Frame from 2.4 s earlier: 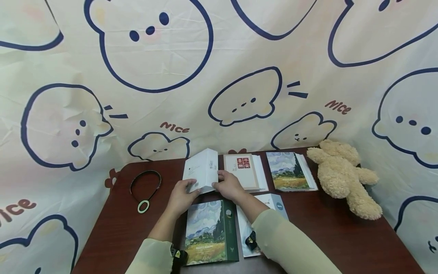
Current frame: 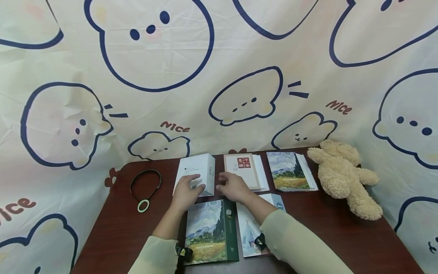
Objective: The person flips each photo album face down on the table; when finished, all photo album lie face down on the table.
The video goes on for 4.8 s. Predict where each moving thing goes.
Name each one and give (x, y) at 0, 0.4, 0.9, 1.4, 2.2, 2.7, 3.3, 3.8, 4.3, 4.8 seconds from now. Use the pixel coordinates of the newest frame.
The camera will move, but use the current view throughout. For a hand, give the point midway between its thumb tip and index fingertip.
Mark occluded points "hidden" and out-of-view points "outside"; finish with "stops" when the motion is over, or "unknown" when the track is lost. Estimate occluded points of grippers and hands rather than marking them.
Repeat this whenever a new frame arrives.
beige photo album with red characters: (243, 172) (243, 172) (243, 172) (243, 172) (242, 172) (241, 172) (238, 171) (235, 170) (233, 169) (230, 167)
left hand: (198, 180) (204, 178) (212, 177) (218, 178) (224, 179) (225, 180) (223, 179) (219, 176) (217, 173) (215, 170)
right hand: (214, 180) (219, 180) (229, 180) (239, 178) (249, 176) (249, 178) (245, 179) (241, 178) (239, 178) (235, 177)

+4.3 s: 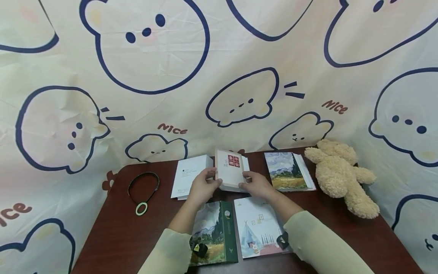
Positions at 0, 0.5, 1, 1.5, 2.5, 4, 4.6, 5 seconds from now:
beige photo album with red characters: (231, 170) (228, 168) (225, 168) (224, 168) (223, 167) (230, 164) (236, 165) (239, 165)
left hand: (215, 174) (213, 171) (211, 170) (212, 169) (211, 167) (221, 170) (228, 174) (231, 178)
right hand: (237, 179) (234, 178) (228, 177) (225, 176) (223, 176) (231, 164) (238, 163) (242, 164)

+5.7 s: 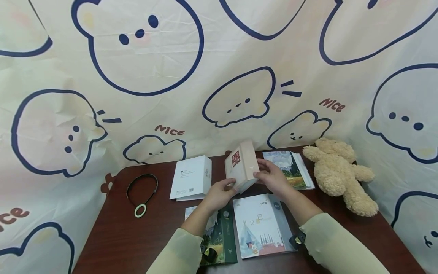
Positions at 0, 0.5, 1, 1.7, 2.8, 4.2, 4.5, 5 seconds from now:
beige photo album with red characters: (241, 167) (240, 169) (238, 170) (235, 172) (234, 173) stops
left hand: (233, 185) (232, 185) (229, 185) (225, 185) (225, 184) (249, 182) (255, 181) (265, 181)
right hand: (251, 166) (252, 170) (252, 174) (250, 178) (250, 178) (278, 176) (286, 177) (292, 178)

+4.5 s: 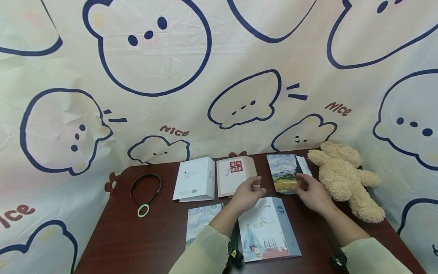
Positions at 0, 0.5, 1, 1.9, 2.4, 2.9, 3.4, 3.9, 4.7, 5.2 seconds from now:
green photo album with landscape painting: (290, 174) (290, 173) (289, 173) (281, 171) (278, 168) (275, 166) (272, 164) (270, 163) stops
left hand: (259, 184) (269, 183) (273, 183) (269, 181) (269, 178) (267, 174) (265, 172) stops
right hand: (290, 180) (296, 181) (297, 182) (289, 182) (285, 180) (282, 178) (278, 177) (275, 176) (269, 176) (270, 175)

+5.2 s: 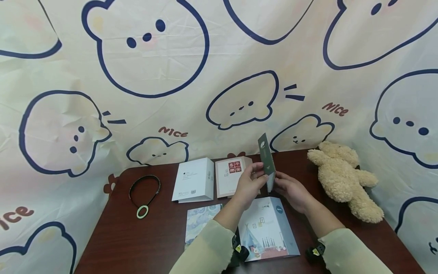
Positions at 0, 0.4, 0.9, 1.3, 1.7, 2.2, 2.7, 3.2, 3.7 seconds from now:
green photo album with landscape painting: (266, 161) (270, 161) (273, 162) (275, 162) (275, 164) (276, 168) (277, 171) stops
left hand: (262, 169) (265, 173) (270, 182) (271, 185) (271, 186) (271, 187) (272, 188) (274, 188) (271, 185)
right hand: (269, 175) (273, 169) (283, 164) (286, 163) (288, 165) (292, 170) (294, 178) (294, 180) (290, 180)

